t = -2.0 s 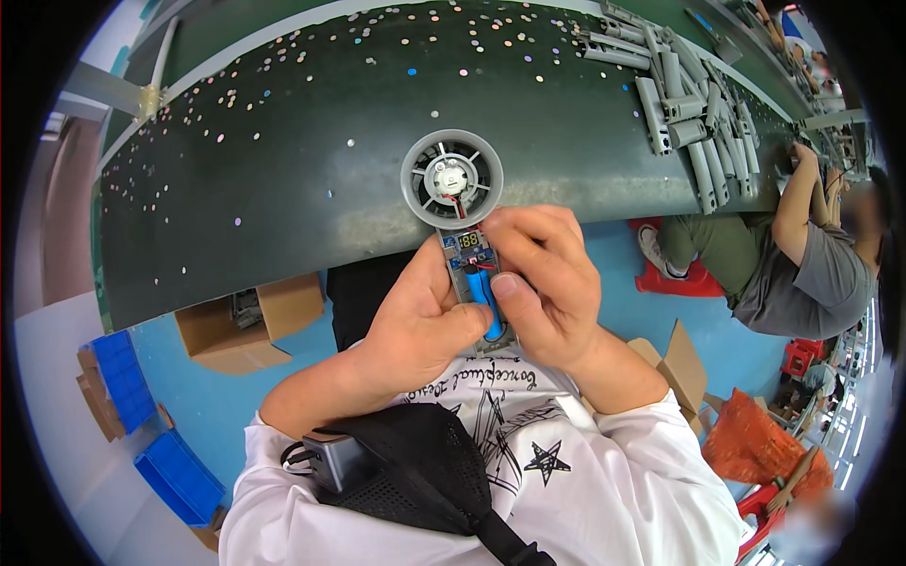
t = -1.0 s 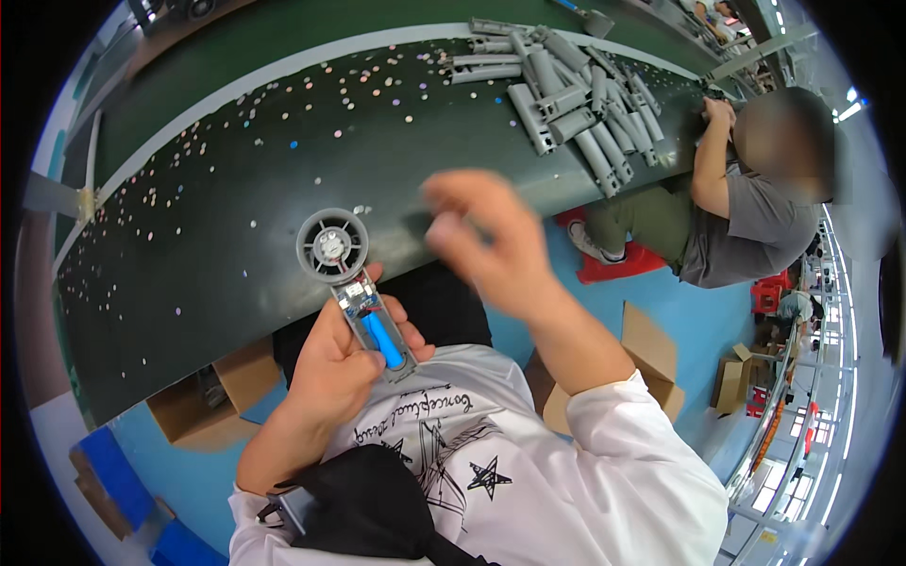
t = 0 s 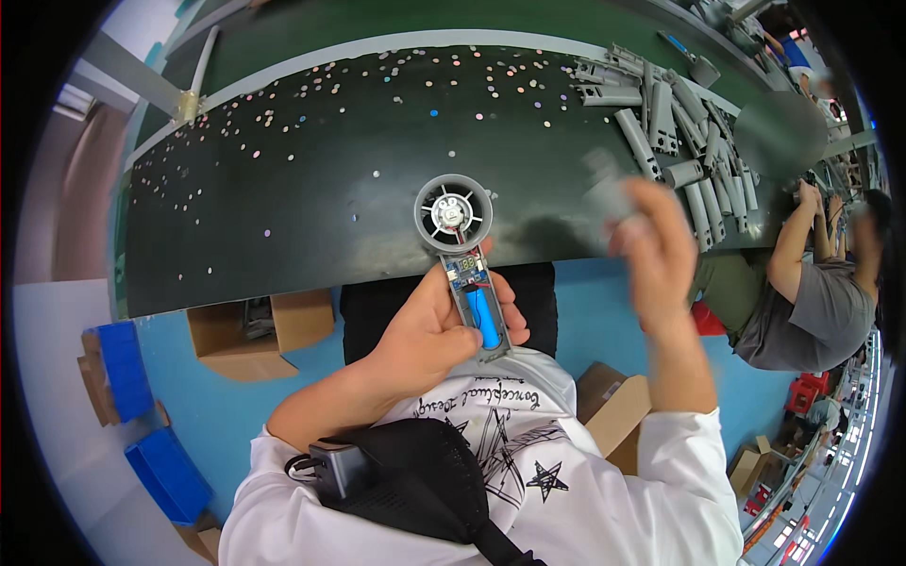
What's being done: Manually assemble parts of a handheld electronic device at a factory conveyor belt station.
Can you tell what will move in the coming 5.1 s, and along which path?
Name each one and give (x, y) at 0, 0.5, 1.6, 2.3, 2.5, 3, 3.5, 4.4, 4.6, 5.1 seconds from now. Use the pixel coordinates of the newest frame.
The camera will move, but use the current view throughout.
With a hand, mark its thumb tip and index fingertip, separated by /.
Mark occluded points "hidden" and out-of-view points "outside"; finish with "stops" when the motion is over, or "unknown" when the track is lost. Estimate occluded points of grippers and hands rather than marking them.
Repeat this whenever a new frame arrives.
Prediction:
gray handheld fan body with blue battery: (463, 255) (446, 250) (455, 250) (420, 238) (444, 258) (440, 277) (427, 265) (432, 268) (446, 207) outside
gray plastic handle cover: (610, 191) (499, 286) (487, 289) (460, 276) (476, 295) (489, 306) (480, 295) (474, 299) (487, 233) outside
left hand: (488, 336)/(492, 248) (476, 326)/(468, 235) (500, 322)/(486, 249) (455, 269)/(474, 234) (469, 294)/(477, 238) (465, 318)/(361, 202) (458, 302)/(357, 207) (463, 321)/(358, 200) (459, 247)/(373, 132) (480, 129)/(473, 139)
right hand: (615, 225)/(622, 191) (503, 308)/(518, 269) (484, 305)/(506, 265) (491, 323)/(500, 265) (501, 325)/(502, 281) (497, 339)/(507, 288) (480, 324)/(495, 277) (479, 326)/(491, 283) (484, 255)/(489, 235) outside

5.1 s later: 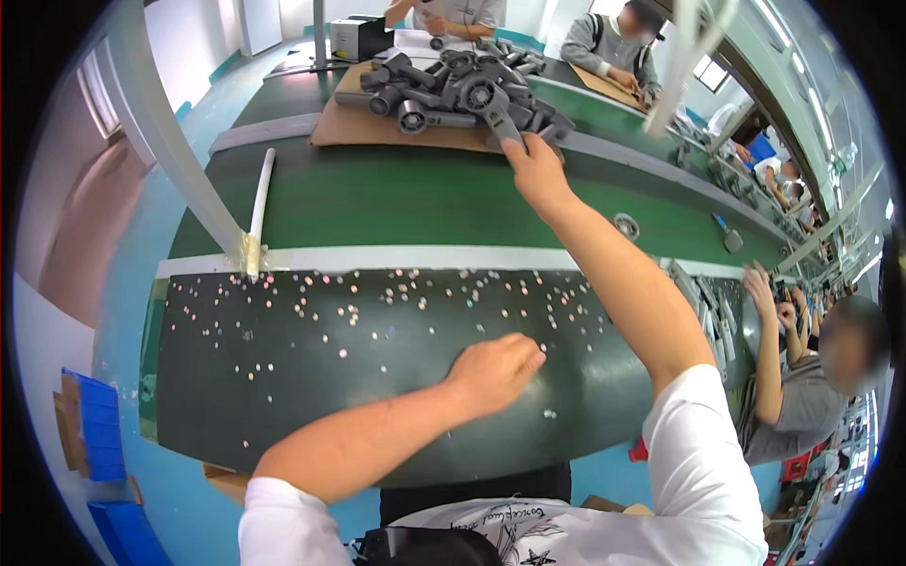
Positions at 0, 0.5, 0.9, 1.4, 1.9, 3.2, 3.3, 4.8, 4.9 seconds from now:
gray handheld fan body with blue battery: (491, 113) (474, 82) hidden hidden hidden hidden hidden hidden hidden
gray handheld fan body with blue battery: (623, 226) (604, 225) (589, 224) (566, 440) (538, 465) (519, 466) (516, 465) (514, 483) (520, 490)
gray plastic handle cover: hidden hidden hidden hidden (676, 293) (532, 474) (530, 472) (528, 492) (534, 498)
left hand: (540, 358)/(530, 360) (545, 371)/(537, 373) (532, 357)/(523, 359) (512, 415)/(530, 423) (489, 452)/(520, 447) (491, 465)/(509, 431) (492, 463)/(507, 428) (513, 490)/(445, 423) (524, 503)/(447, 438)
right hand: (508, 140)/(515, 143) (481, 73)/(485, 85) (596, 241)/(601, 212) (568, 407)/(557, 381) (669, 299)/(669, 285) (535, 492)/(549, 465) (534, 490)/(548, 464) (539, 508)/(543, 475) (539, 512)/(547, 481)

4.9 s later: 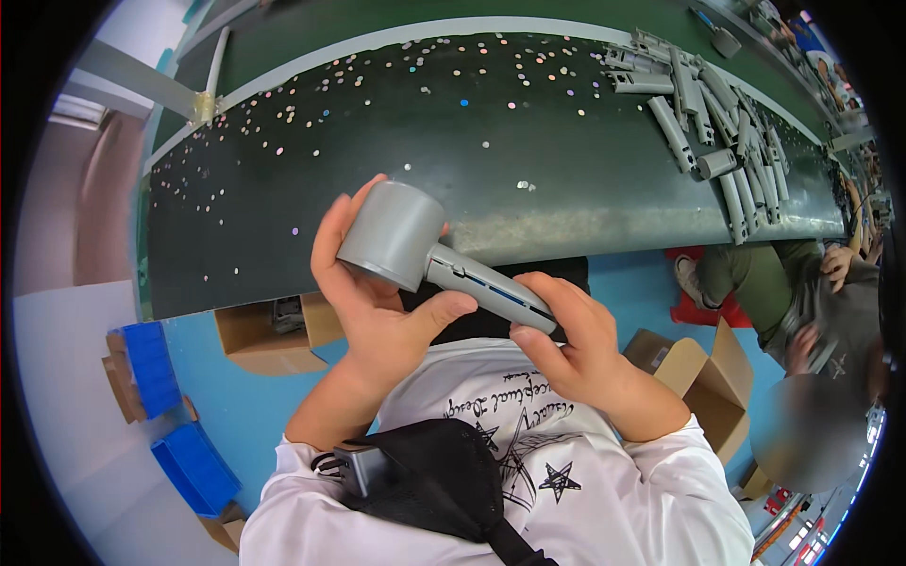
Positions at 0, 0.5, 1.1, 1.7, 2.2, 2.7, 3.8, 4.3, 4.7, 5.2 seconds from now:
gray handheld fan body with blue battery: (430, 259) (441, 264) (434, 258) (471, 279) (465, 256) (503, 135) outside hidden hidden hidden
gray plastic handle cover: (491, 299) (501, 295) (500, 293) (509, 293) (502, 292) (532, 177) hidden hidden hidden hidden
gray handheld fan body with blue battery: (718, 35) (718, 35) (718, 35) (718, 35) (718, 35) (718, 35) hidden outside (557, 190) (472, 195)
left hand: (468, 301)/(346, 196) (480, 300)/(359, 215) (466, 292)/(351, 194) (484, 300)/(417, 236) (478, 287)/(398, 175) (465, 166)/(421, 91) (486, 146)/(477, 151) (447, 121)/(458, 129) (470, 190)/(507, 214) (419, 207)/(482, 193)
right hand: (511, 331)/(519, 280) (514, 322)/(531, 285) (515, 325)/(530, 275) (507, 295)/(502, 277) (512, 300)/(480, 266) (538, 150)/(508, 155) outside (592, 6)/outside (557, 180)/(542, 127) (681, 82)/(690, 68)

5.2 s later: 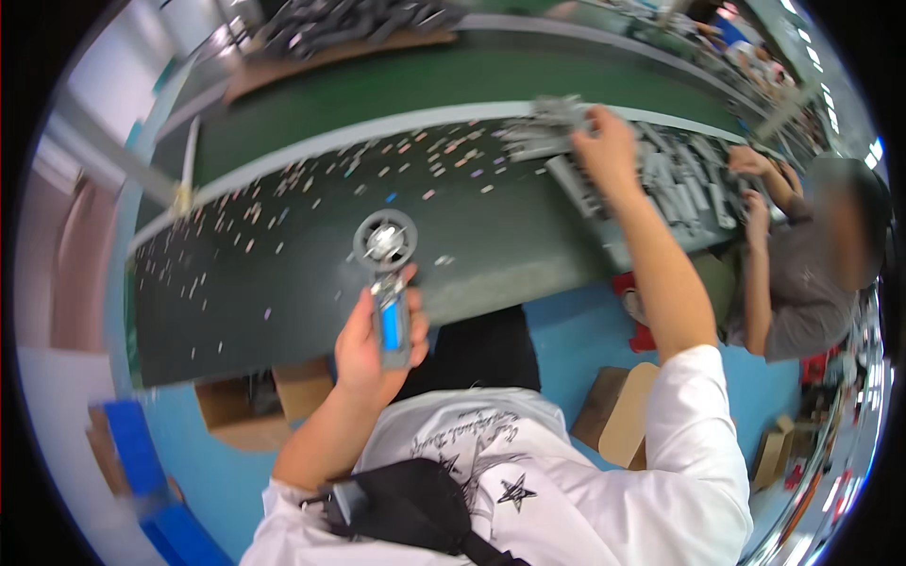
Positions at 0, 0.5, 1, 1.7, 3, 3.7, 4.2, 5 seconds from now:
gray handheld fan body with blue battery: (388, 277) (368, 291) (367, 298) (379, 305) (404, 322) (416, 333) (418, 335) (409, 313)
gray plastic handle cover: (580, 125) (432, 386) (423, 401) (433, 341) (446, 376) (462, 393) (461, 397) (481, 328)
left hand: (362, 289)/(411, 272) (361, 307)/(393, 277) (369, 332)/(394, 282) (393, 343)/(407, 303) (406, 367)/(430, 310) (422, 379)/(436, 319) (422, 382)/(433, 318) (420, 360)/(436, 311)
right hand: (580, 136)/(589, 120) (451, 403)/(425, 362) (449, 414)/(416, 384) (449, 361)/(436, 321) (458, 375)/(426, 323) (463, 382)/(434, 335) (464, 383)/(433, 338) (488, 348)/(475, 305)

